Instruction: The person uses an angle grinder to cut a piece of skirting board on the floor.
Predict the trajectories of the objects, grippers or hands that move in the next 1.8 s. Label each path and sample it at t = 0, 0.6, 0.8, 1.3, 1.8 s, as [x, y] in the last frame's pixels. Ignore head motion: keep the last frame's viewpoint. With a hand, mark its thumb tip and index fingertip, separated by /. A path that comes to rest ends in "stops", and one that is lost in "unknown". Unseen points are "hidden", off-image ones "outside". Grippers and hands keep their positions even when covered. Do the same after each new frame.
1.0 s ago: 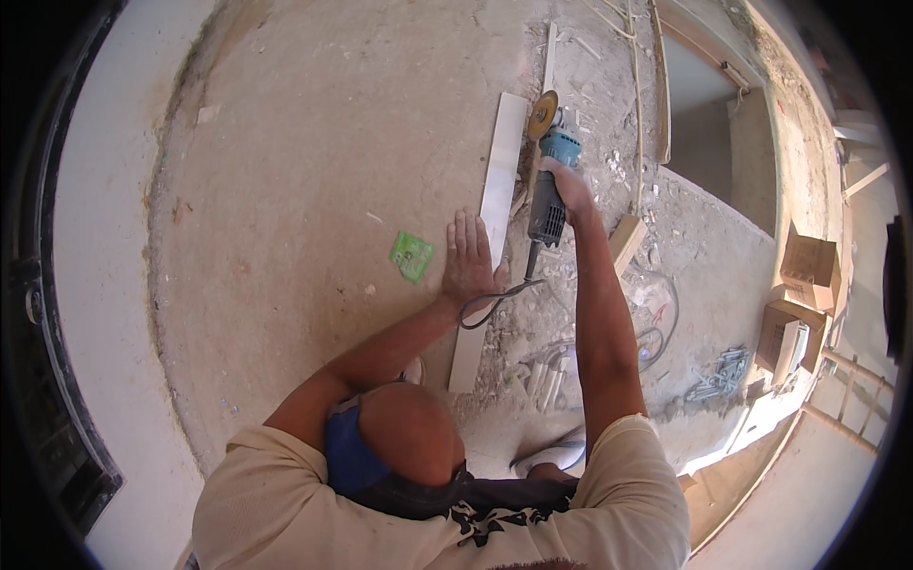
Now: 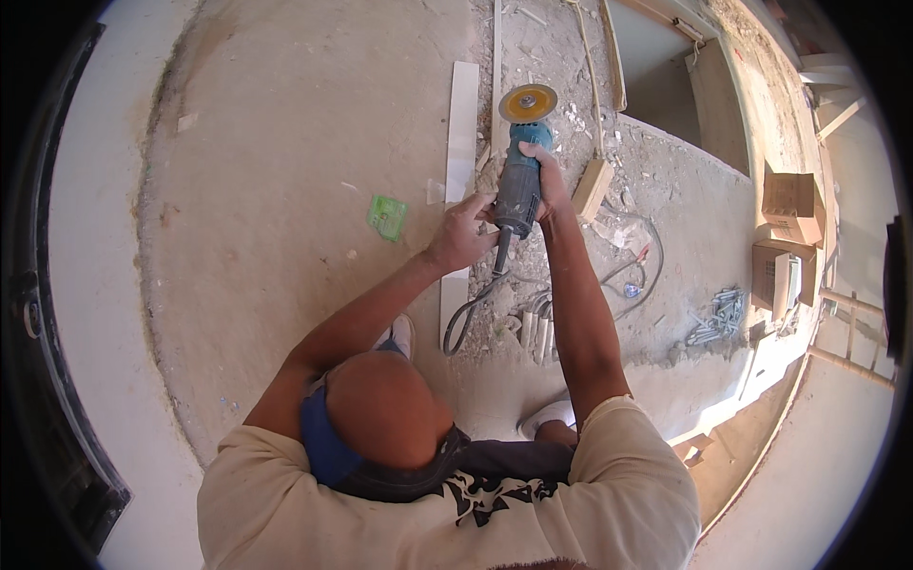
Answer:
teal and gray angle grinder with yellow disc: [522, 165] [534, 164] [542, 150] [530, 125] [525, 133]
left hand: [505, 233]/[500, 196] [497, 227]/[464, 189] [477, 218]/[439, 185] [475, 220]/[446, 191] [466, 214]/[437, 189]
right hand: [524, 145]/[511, 157] [536, 146]/[518, 156] [543, 138]/[523, 146] [533, 112]/[511, 121] [500, 158]/[527, 156]

